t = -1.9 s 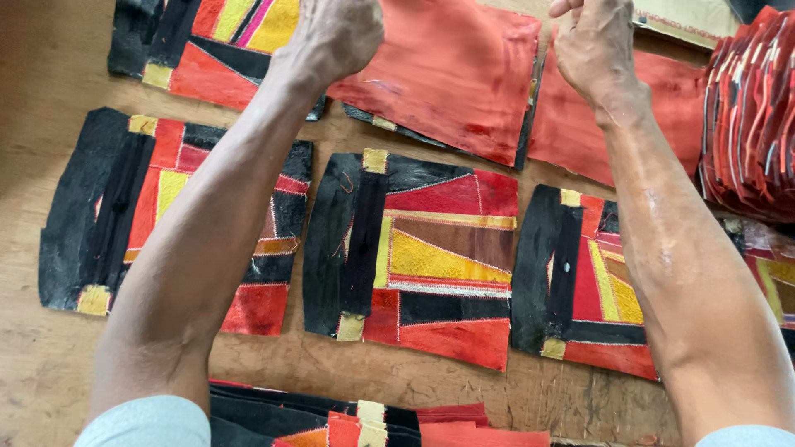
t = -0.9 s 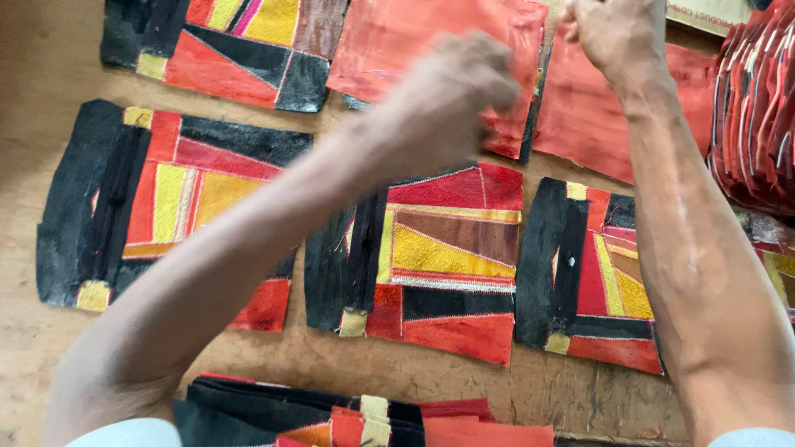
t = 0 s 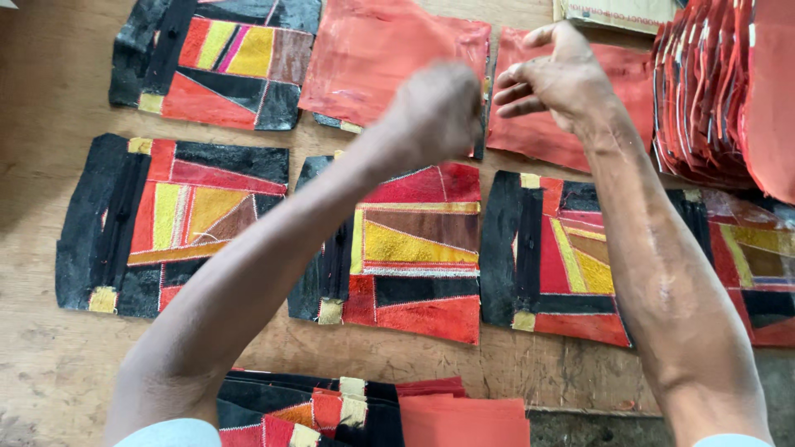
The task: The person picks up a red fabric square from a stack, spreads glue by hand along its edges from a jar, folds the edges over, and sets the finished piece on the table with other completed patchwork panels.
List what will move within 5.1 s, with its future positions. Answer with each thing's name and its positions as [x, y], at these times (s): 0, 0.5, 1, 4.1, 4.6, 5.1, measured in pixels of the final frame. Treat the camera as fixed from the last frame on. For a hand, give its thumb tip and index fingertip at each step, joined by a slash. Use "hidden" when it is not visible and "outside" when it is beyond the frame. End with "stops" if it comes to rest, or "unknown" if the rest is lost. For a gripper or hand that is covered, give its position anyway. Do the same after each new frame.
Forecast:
red fabric square with glue smears: [395, 68] [395, 70] [395, 67] [420, 69] [407, 78] [405, 90]
left hand: [475, 110]/[471, 106] [494, 141]/[460, 140] [467, 144]/[465, 117] [362, 28]/[366, 0] [351, 67]/[357, 42] unknown
right hand: [512, 70]/[530, 42] [494, 90]/[501, 71] [507, 53]/[516, 26] outside outside/[514, 3] [537, 75]/[548, 42]

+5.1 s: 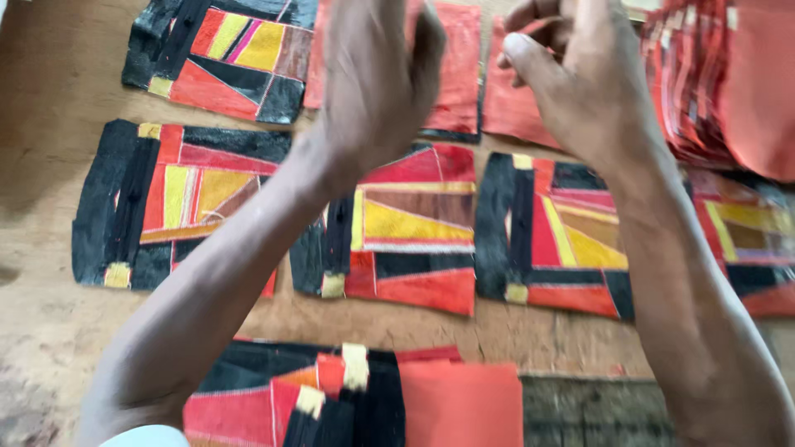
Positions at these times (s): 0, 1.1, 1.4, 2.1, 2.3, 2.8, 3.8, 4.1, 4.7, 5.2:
right hand: [519, 45]/[527, 14] outside outside outside outside outside outside outside outside outside

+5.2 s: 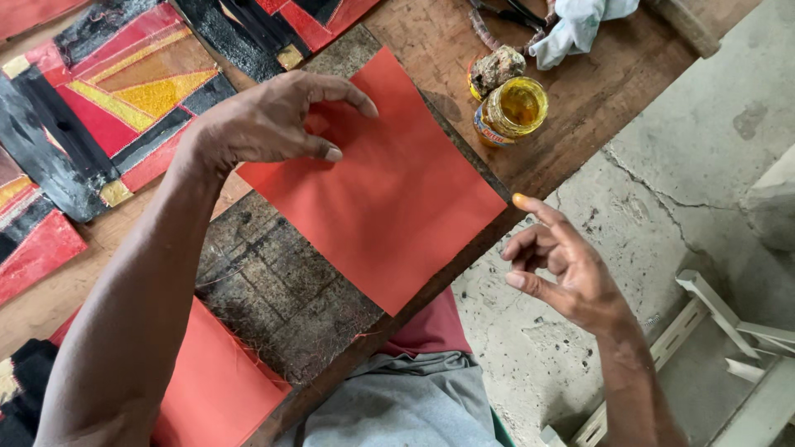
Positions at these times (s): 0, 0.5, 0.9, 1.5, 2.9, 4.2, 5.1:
red fabric square: [379, 183] [377, 176] [371, 184] [367, 191] [373, 179] [373, 183] [363, 191]
left hand: [336, 165]/[370, 117] [338, 156]/[369, 110] [340, 147]/[360, 105] [319, 128]/[328, 109] [331, 129]/[338, 101] [326, 135]/[339, 106] [319, 143]/[329, 114]
right hand: [511, 279]/[520, 199] [500, 278]/[498, 210] [488, 294]/[477, 223] [420, 349]/[402, 289] [457, 302]/[424, 243] [579, 226]/[614, 127] [407, 328]/[396, 240]

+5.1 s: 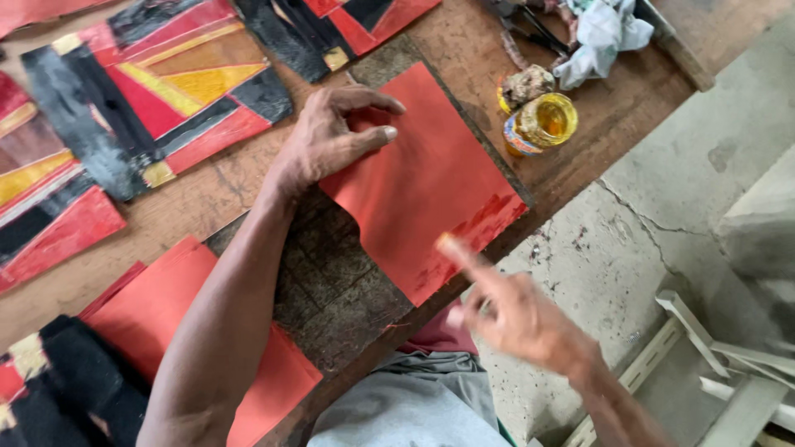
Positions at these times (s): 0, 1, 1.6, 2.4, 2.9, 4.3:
red fabric square: [420, 184] [416, 185] [427, 181] [487, 84] [428, 180] [424, 205]
left hand: [385, 135]/[395, 110] [382, 138]/[391, 111] [390, 141]/[401, 111] [414, 171]/[408, 60] [418, 251]/[379, 182] [402, 271]/[369, 200]
right hand: [455, 313]/[447, 231] [441, 333]/[415, 264] [535, 267]/[530, 203] [641, 169]/[644, 105] [577, 162]/[565, 116] [550, 287]/[565, 218]

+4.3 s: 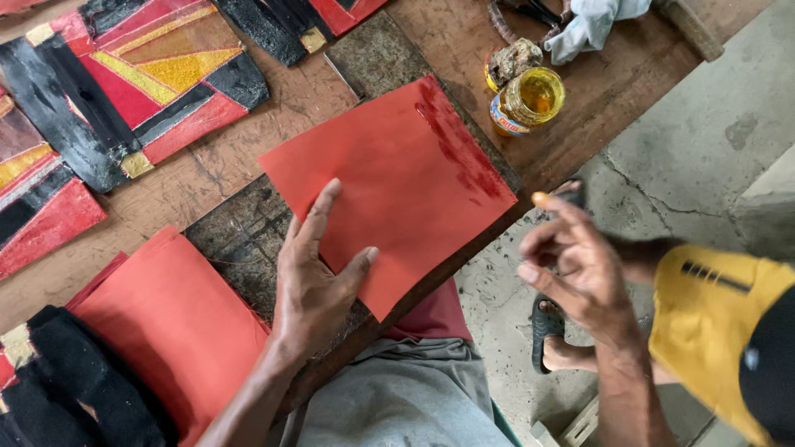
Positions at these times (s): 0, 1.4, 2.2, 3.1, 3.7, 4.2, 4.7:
red fabric square: [391, 189] [372, 201] [372, 202] [379, 186] [381, 188] [378, 203] [367, 208]
left hand: [370, 258]/[333, 185] [334, 276]/[313, 213] [330, 143]/[305, 127] [351, 120]/[334, 91] [351, 126]/[337, 90] [342, 138]/[331, 106] [330, 141]/[318, 108]
right hand: [526, 271]/[541, 199] [402, 350]/[395, 276] [454, 295]/[448, 220] [535, 149]/[534, 96] [589, 158]/[604, 123] [438, 324]/[422, 245] [387, 370]/[366, 277]

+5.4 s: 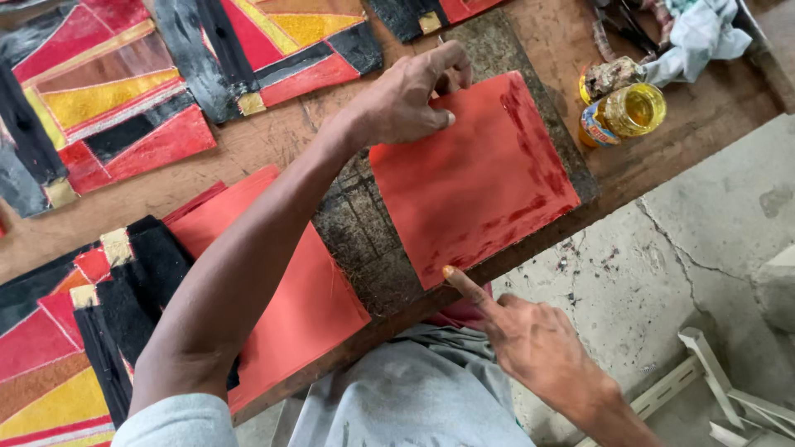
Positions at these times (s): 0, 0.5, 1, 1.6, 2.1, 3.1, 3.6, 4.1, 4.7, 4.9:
red fabric square: [472, 178] [473, 176] [483, 177] [495, 170] [569, 180] [527, 134] [503, 145] [514, 151] [506, 154] [501, 153]
left hand: [450, 115]/[458, 81] [439, 118]/[452, 103] [455, 122]/[478, 115] [475, 126]/[502, 119] [519, 168]/[585, 153] [508, 196]/[482, 115] [488, 214]/[463, 130] [479, 218]/[467, 136] [454, 225]/[449, 136] [447, 211]/[449, 117]
right hand: [484, 326]/[452, 270] [500, 296]/[495, 235] [507, 296]/[491, 238] [606, 267]/[582, 202] [682, 216]/[713, 146] [699, 145]/[716, 98] [618, 253]/[624, 179] [553, 291]/[551, 221] [493, 312]/[489, 248] [491, 310]/[472, 258]

